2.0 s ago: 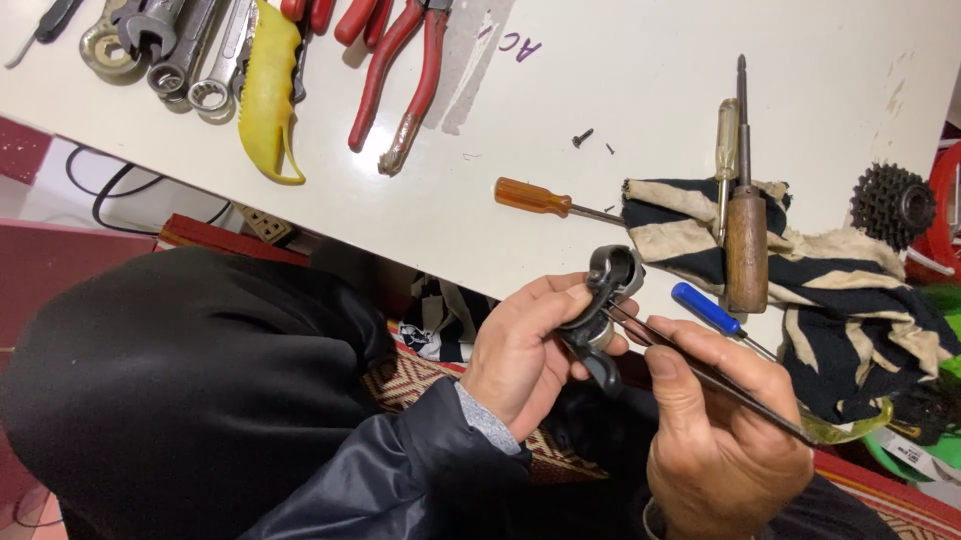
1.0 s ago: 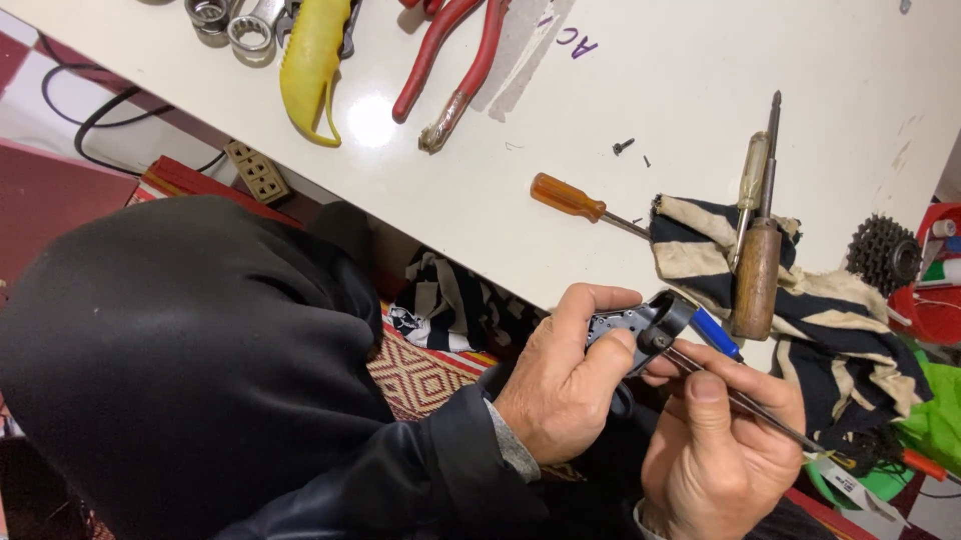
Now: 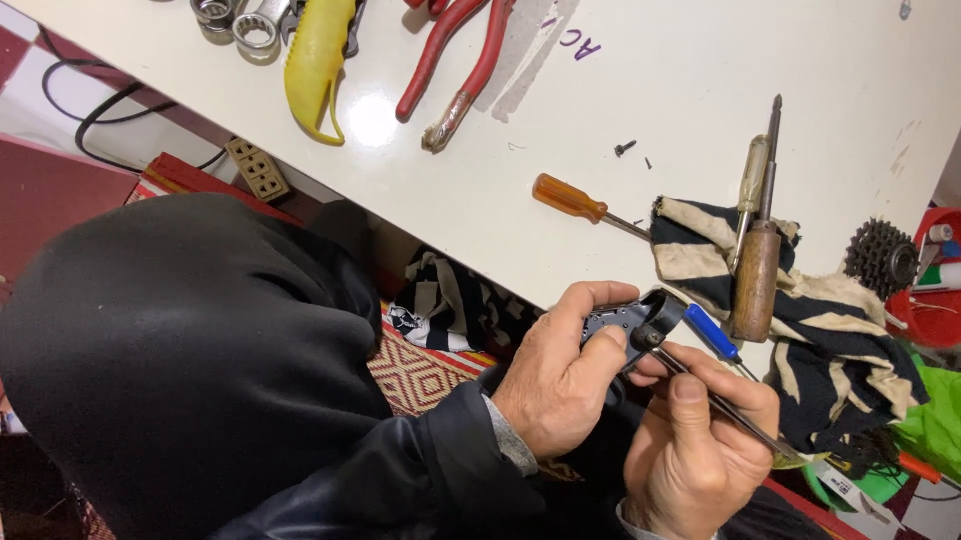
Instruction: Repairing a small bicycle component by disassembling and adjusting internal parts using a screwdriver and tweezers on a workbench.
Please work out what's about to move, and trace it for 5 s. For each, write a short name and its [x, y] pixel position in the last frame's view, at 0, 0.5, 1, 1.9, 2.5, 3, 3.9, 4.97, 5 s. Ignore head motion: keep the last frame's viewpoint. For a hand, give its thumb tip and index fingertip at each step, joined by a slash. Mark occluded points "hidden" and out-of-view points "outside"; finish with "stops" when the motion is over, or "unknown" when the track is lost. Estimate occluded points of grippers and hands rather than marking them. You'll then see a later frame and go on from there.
black and silver bicycle gear shifter: [632, 327] [627, 320] [642, 327] [629, 311] [615, 297] [574, 279] [578, 281] [587, 283] [586, 283]
metal tweezers: [721, 402] [707, 401] [723, 408] [744, 392] [708, 276] [680, 250] [670, 269] stops
blue-handled screwdriver: [728, 354] [728, 354] [728, 354] [728, 354] hidden hidden [727, 350] [724, 336] [721, 335]
left hand: [613, 330]/[633, 293] [609, 324]/[629, 290] [625, 327]/[643, 286] [613, 313]/[642, 275] [603, 301]/[617, 259] [569, 280]/[582, 242] [573, 279]/[578, 237] [587, 279]/[590, 241] [588, 280]/[591, 242]
right hand: [687, 377]/[700, 371] [672, 377]/[688, 372] [696, 389]/[713, 375] [729, 371]/[740, 355] [702, 310]/[702, 277] [624, 314]/[657, 260] [704, 368]/[727, 331] [777, 352]/[792, 330] [775, 352]/[789, 329]

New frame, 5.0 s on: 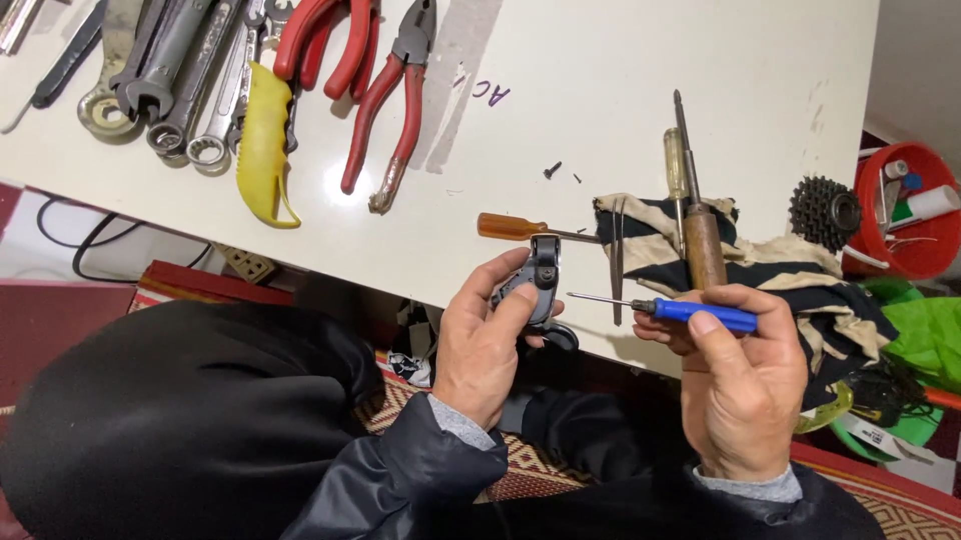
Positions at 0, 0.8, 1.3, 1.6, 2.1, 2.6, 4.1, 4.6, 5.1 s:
black and silver bicycle gear shifter: [532, 289] [547, 291] [551, 295] [560, 298] [561, 306] [559, 313] [569, 325] [577, 322] [576, 320]
blue-handled screwdriver: [665, 309] [618, 344] [613, 347] [609, 348] [607, 357] [598, 372] [594, 376] [609, 373] [612, 371]
left hand: [530, 287]/[530, 252] [541, 299]/[540, 255] [544, 305]/[550, 260] [552, 312]/[563, 267] [551, 318]/[567, 276] [548, 322]/[566, 283] [562, 336]/[581, 294] [568, 336]/[576, 283] [574, 334]/[577, 296]
right hand: [704, 314]/[715, 290] [633, 356]/[629, 326] [636, 354]/[618, 328] [619, 355]/[610, 325] [616, 360]/[605, 337] [602, 366]/[597, 341] [612, 375]/[606, 355] [621, 374]/[618, 353] [624, 369]/[620, 345]

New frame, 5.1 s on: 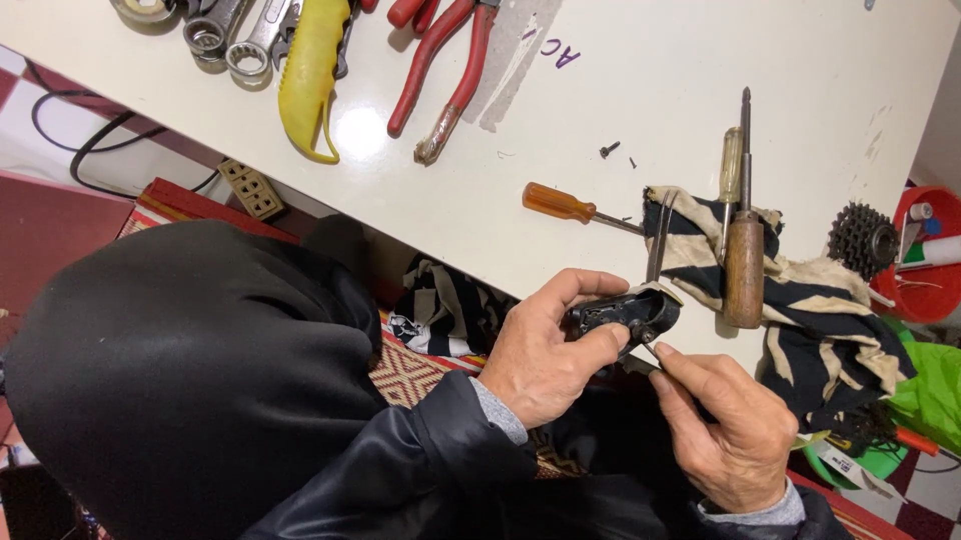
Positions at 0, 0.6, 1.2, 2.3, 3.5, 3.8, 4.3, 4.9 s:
black and silver bicycle gear shifter: [623, 315] [630, 315] [628, 317] [633, 330] [636, 338] [643, 338] [631, 319] [637, 324]
blue-handled screwdriver: [671, 376] [676, 377] [677, 382] [699, 336] [711, 343] [722, 343] [662, 386] [661, 386]
left hand: [621, 330]/[627, 291] [621, 325]/[631, 294] [623, 326]/[632, 297] [618, 331]/[636, 294] [622, 340]/[640, 308] [630, 341]/[635, 325] [615, 318]/[622, 308] [621, 324]/[630, 310]
right hand: [658, 372]/[660, 348] [658, 375]/[662, 348] [661, 379]/[661, 354] [671, 327]/[649, 291] [675, 333]/[662, 303] [684, 332]/[671, 303] [659, 389]/[650, 354] [662, 382]/[653, 352]

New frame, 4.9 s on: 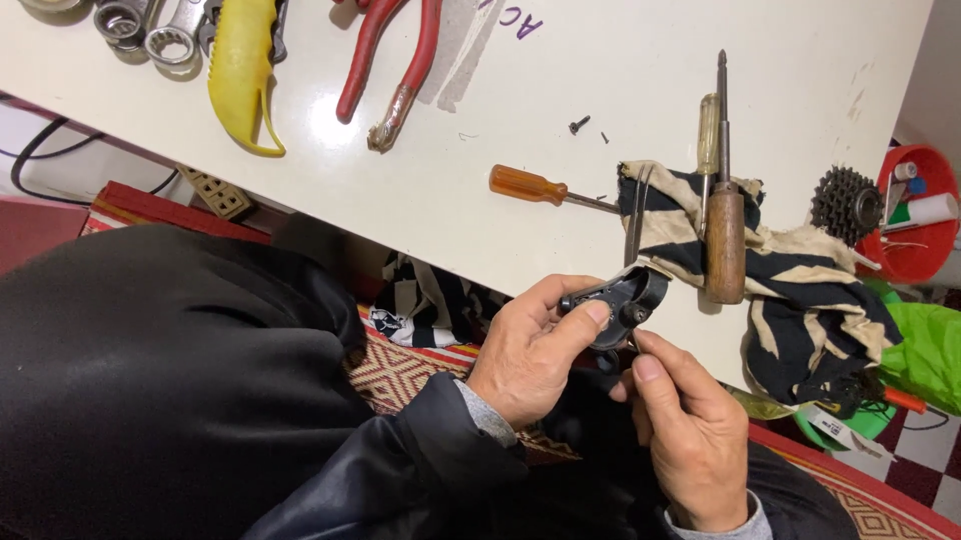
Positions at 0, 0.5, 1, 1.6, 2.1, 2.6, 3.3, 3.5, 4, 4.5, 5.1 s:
black and silver bicycle gear shifter: [616, 306] [604, 310] [603, 299] [606, 299] [608, 304] [596, 296] [590, 304] [589, 304] [593, 304] stops
blue-handled screwdriver: [644, 368] [636, 368] [647, 381] [636, 367] [648, 362] [667, 359] [659, 361] [660, 357] stops
left hand: [598, 307]/[609, 292] [588, 313]/[592, 298] [587, 298]/[595, 279] [592, 297]/[605, 275] [591, 307]/[603, 285] [586, 288]/[595, 281] [568, 287]/[604, 303] stops
right hand: [644, 364]/[634, 333] [628, 362]/[626, 334] [650, 373]/[620, 340] [627, 364]/[617, 326] [634, 360]/[625, 331] [655, 363]/[635, 323] [651, 363]/[625, 317] [654, 363]/[629, 315] [649, 359]/[631, 312] stops

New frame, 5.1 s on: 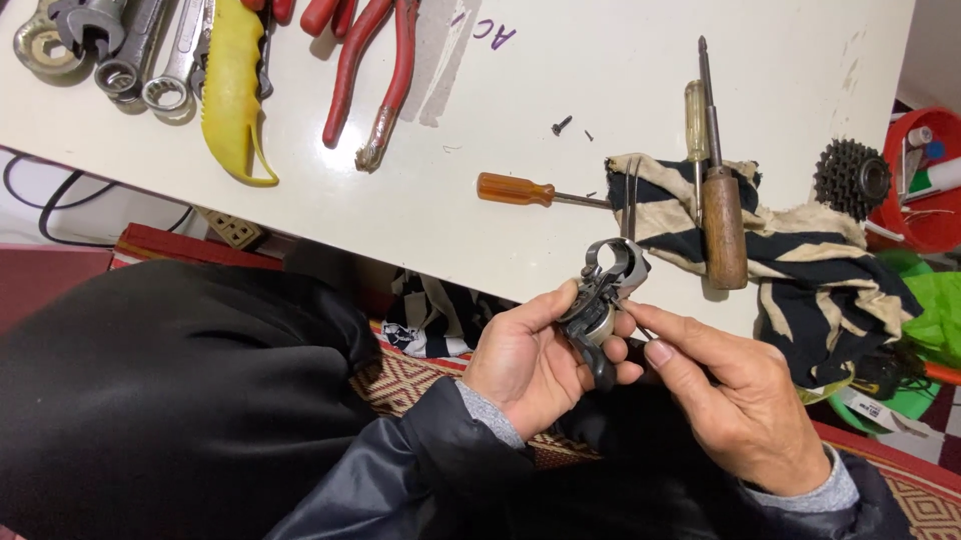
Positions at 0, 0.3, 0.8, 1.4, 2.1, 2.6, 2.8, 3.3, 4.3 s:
left hand: [569, 285]/[623, 300] [573, 286]/[625, 303] [573, 290]/[625, 303] [581, 294]/[627, 308] [572, 279]/[604, 303] [600, 315]/[596, 276] [603, 322]/[594, 286] [609, 328]/[608, 296] [602, 319]/[603, 296]
right hand: [654, 352]/[633, 308] [655, 353]/[633, 309] [656, 351]/[633, 310] [659, 357]/[636, 313] [661, 353]/[641, 309] [637, 354]/[626, 314] [637, 358]/[629, 321] [648, 364]/[624, 335] [636, 353]/[615, 325]

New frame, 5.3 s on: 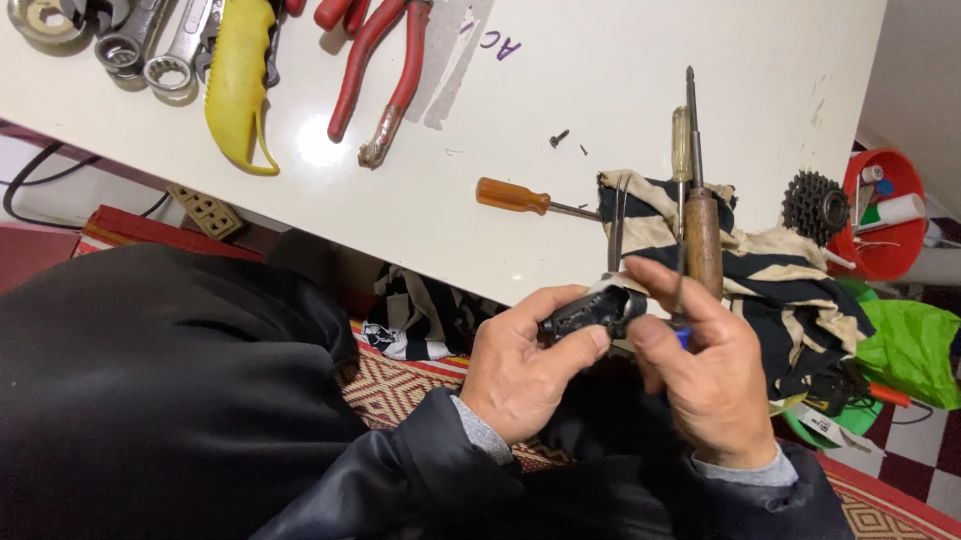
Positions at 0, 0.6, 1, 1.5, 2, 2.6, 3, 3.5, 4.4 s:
black and silver bicycle gear shifter: [595, 310] [598, 322] [605, 323] [607, 326] [585, 313] [576, 294] [580, 293] [584, 294] [576, 285]
blue-handled screwdriver: [680, 333] [672, 334] [679, 329] [692, 349] [745, 332] [695, 330] [760, 350] [763, 367] [719, 300]
left hand: [603, 337]/[594, 300] [600, 344]/[601, 303] [598, 348]/[604, 303] [606, 352]/[610, 311] [583, 335]/[599, 291] [558, 300]/[604, 279] [560, 299]/[609, 281] [567, 297]/[613, 282] [559, 286]/[601, 270]
right hand: [640, 318]/[631, 267] [623, 321]/[612, 288] [637, 317]/[623, 284] [614, 355]/[636, 289] [791, 289]/[705, 258] [691, 298]/[674, 252] [783, 302]/[723, 290] [764, 349]/[722, 300] [659, 294]/[670, 276]

